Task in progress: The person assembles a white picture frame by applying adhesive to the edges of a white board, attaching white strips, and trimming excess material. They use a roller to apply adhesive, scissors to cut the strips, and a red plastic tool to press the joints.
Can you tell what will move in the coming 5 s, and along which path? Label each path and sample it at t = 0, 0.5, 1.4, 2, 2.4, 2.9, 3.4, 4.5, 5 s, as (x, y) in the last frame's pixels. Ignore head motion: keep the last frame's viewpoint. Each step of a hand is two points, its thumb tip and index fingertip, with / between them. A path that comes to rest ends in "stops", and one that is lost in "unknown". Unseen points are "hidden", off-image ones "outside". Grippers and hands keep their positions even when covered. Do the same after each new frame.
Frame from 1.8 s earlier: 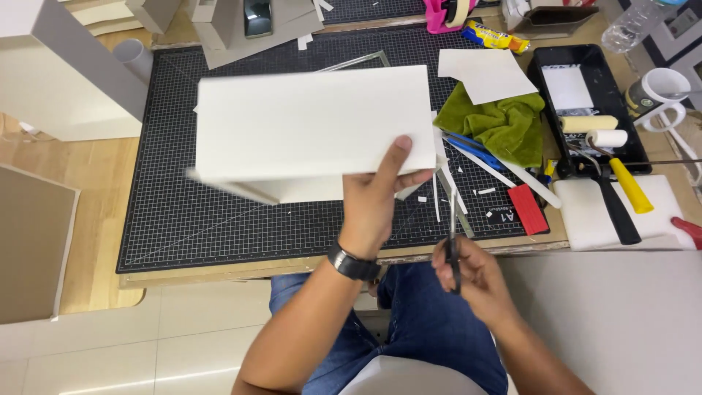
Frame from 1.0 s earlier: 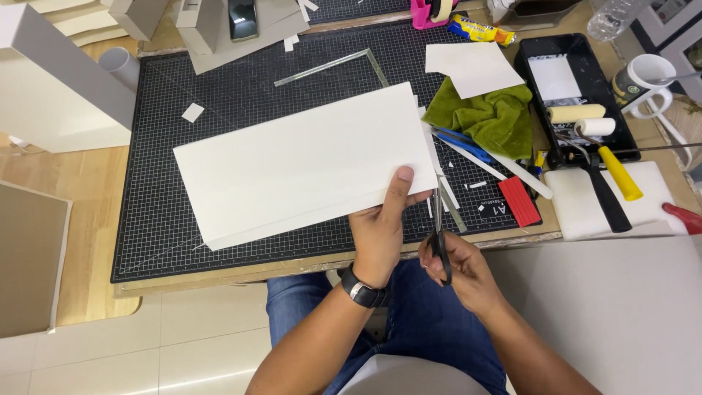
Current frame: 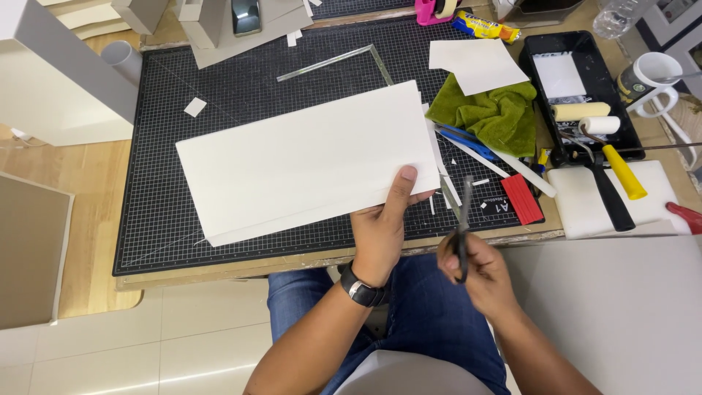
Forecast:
white box frame: (308, 162) (316, 144) (335, 124) (360, 119) (361, 116) (364, 116) (363, 118) (354, 119) (355, 118)
black-handled scissors: (463, 230) (493, 156) (453, 63) (366, 259) (352, 247) (354, 248) (364, 253) (365, 131) (366, 130)
left hand: (411, 173)/(408, 160) (408, 157)/(400, 141) (222, 199)/(161, 162) (278, 212)/(265, 189) (284, 220)/(269, 200) (287, 222)/(276, 206) (282, 224)/(274, 208) (295, 182)/(251, 148) (272, 200)/(228, 171)
right hand: (443, 257)/(445, 263) (453, 170)/(483, 167) (430, 106)/(469, 76) (369, 288)/(370, 284) (351, 279)/(356, 283) (355, 281)/(364, 286) (367, 274)/(382, 277) (344, 172)/(342, 135) (346, 171)/(342, 128)

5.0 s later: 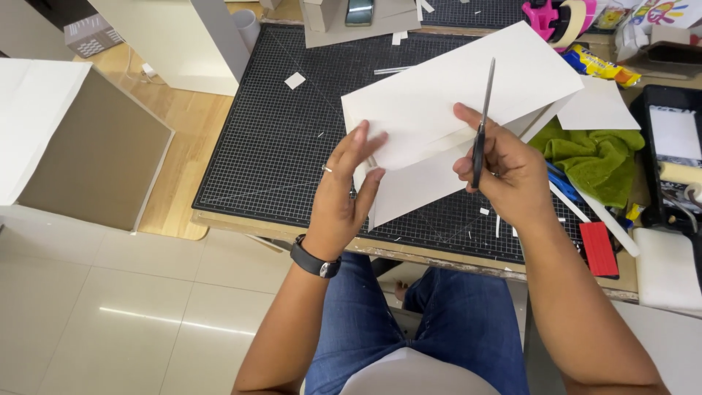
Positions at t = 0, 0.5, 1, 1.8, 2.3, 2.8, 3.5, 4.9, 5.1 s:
white box frame: (455, 121) (425, 131) (378, 207) (397, 202) (410, 185) (420, 184) (420, 184) (420, 184) (407, 199)
black-handled scissors: (483, 129) (624, 139) (561, 225) (552, 228) stops
yellow-handled roller: (697, 206) (697, 206) (697, 206) outside outside outside outside outside outside
black-handled roller: (689, 225) (689, 225) (689, 225) (689, 225) (689, 225) (689, 225) (692, 256) (701, 244) (701, 244)
left hand: (380, 170)/(364, 131) (330, 95)/(308, 61) (412, 136)/(417, 131) (496, 228)/(506, 203) (507, 222)/(518, 196) (639, 297)/(695, 287) (701, 338)/outside (474, 141)/(482, 109) (466, 141)/(477, 119)
right hand: (449, 164)/(459, 122) (567, 160)/(580, 174) (554, 246)/(565, 245) outside outside outside outside outside outside

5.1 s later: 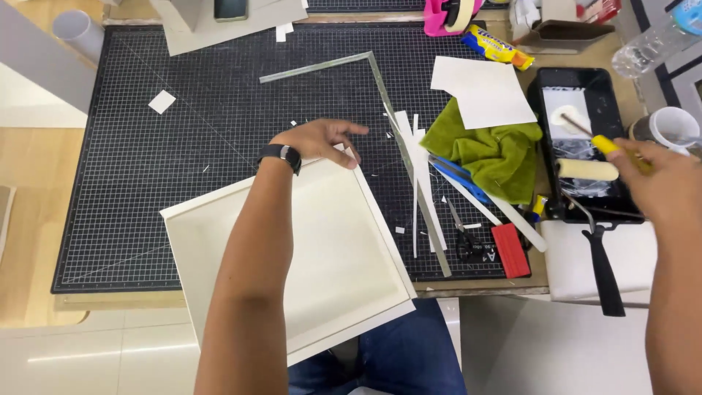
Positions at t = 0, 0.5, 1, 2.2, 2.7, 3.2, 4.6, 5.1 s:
white box frame: (291, 258) (289, 270) (280, 267) (270, 267) (267, 273) (273, 290) (279, 293) (284, 293)
yellow-handled roller: (602, 144) (405, 245) (379, 208) (429, 258) (407, 258) (402, 248) (452, 288) (475, 303)
left hand: (355, 167)/(368, 133) (342, 147)/(353, 132) (314, 104)/(340, 126) (300, 102)/(335, 124) (293, 100)/(338, 123) (383, 131)/(369, 141) (418, 205)/(406, 210) (425, 209)/(411, 212)
right hand: (610, 152)/(618, 141) (427, 269)/(414, 245) (390, 225)/(386, 207) (451, 292)/(437, 256) (427, 288)/(412, 256) (419, 276)/(409, 256) (475, 318)/(465, 290) (494, 327)/(484, 298)

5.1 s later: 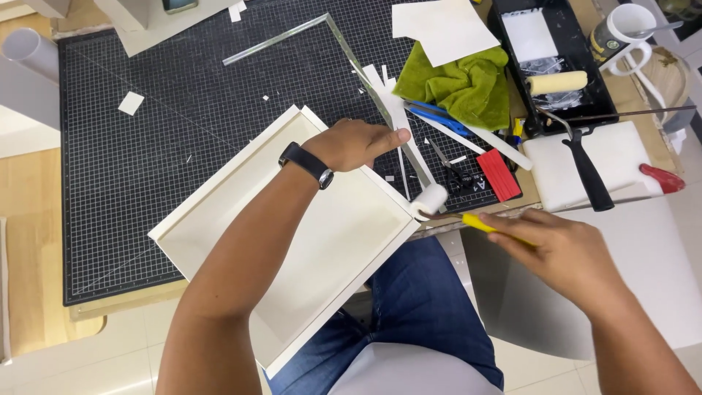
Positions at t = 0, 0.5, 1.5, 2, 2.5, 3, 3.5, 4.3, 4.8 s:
white box frame: (285, 234) (285, 236) (281, 231) (242, 190) (245, 187) (245, 189) (244, 188) (242, 181) (238, 159)
yellow-handled roller: (472, 221) (465, 207) (588, 121) (571, 125) stops
red plastic squeegee: (498, 174) (498, 174) (498, 174) (494, 169) (487, 162) (323, 102) (332, 180) (416, 165) (468, 174)
left hand: (404, 132)/(395, 152) (405, 135)/(399, 152) (358, 317)/(377, 241) (276, 274)/(268, 201) (341, 163)/(290, 115) (338, 163)/(297, 134) (325, 147)/(300, 131) (343, 188)/(318, 136) (263, 254)/(262, 228)
right hand: (494, 238)/(479, 214) (489, 230)/(478, 205) (593, 131)/(599, 118) (501, 172)/(509, 165) (490, 169)/(496, 159) (330, 115)/(323, 89) (340, 186)/(327, 167) (413, 184)/(417, 157) (461, 178)/(475, 157)

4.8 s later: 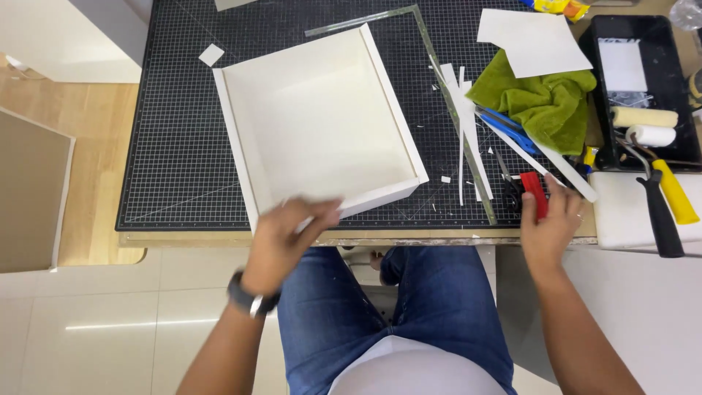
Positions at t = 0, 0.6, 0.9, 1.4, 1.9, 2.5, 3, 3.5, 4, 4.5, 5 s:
left hand: (331, 223)/(337, 198) (298, 279)/(287, 275) (377, 237)/(389, 224) (388, 199)/(388, 195) (396, 197)/(389, 192) (372, 206)/(364, 199) (346, 210)/(338, 204) (309, 221)/(302, 215) (286, 226)/(278, 221) (279, 225)/(262, 230) (275, 225)/(259, 229)
right hand: (526, 195)/(546, 177) (432, 148)/(444, 123) (393, 135)/(397, 116) (409, 156)/(414, 145) (415, 197)/(403, 194) (382, 201)/(371, 201) (357, 203)/(347, 200) (330, 210)/(321, 205) (309, 215)/(294, 208) (402, 284)/(393, 262) (467, 257)/(478, 248)

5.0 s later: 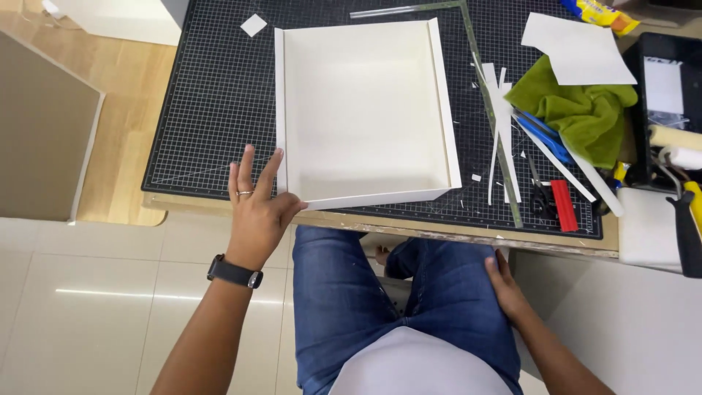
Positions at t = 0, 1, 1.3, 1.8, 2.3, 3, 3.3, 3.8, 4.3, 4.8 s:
white box frame: (365, 113) (346, 67) (349, 70) (349, 106) (355, 104) (358, 109) (356, 107) (401, 83) (439, 92) (432, 92)
white bone folder: (599, 187) (599, 187) (599, 187) (581, 163) (485, 165) (473, 142) (500, 144) (452, 166) (460, 153) (450, 162)
left hand: (311, 202)/(294, 205) (275, 120)/(225, 59) (270, 135)/(216, 81) (300, 153)/(249, 114) (307, 146)/(252, 115) (309, 65)/(290, 8) (272, 34)/outside (376, 32)/outside (450, 132)/(466, 19) (453, 129)/(466, 22)
right hand: (489, 258)/(497, 252) (442, 97)/(448, 78) (464, 94)/(471, 65) (577, 174)/(590, 166) (509, 186)/(503, 169) (478, 164)/(475, 134) (498, 164)/(509, 139) (457, 184)/(456, 161) (463, 161)/(460, 146) (445, 185)/(456, 177)

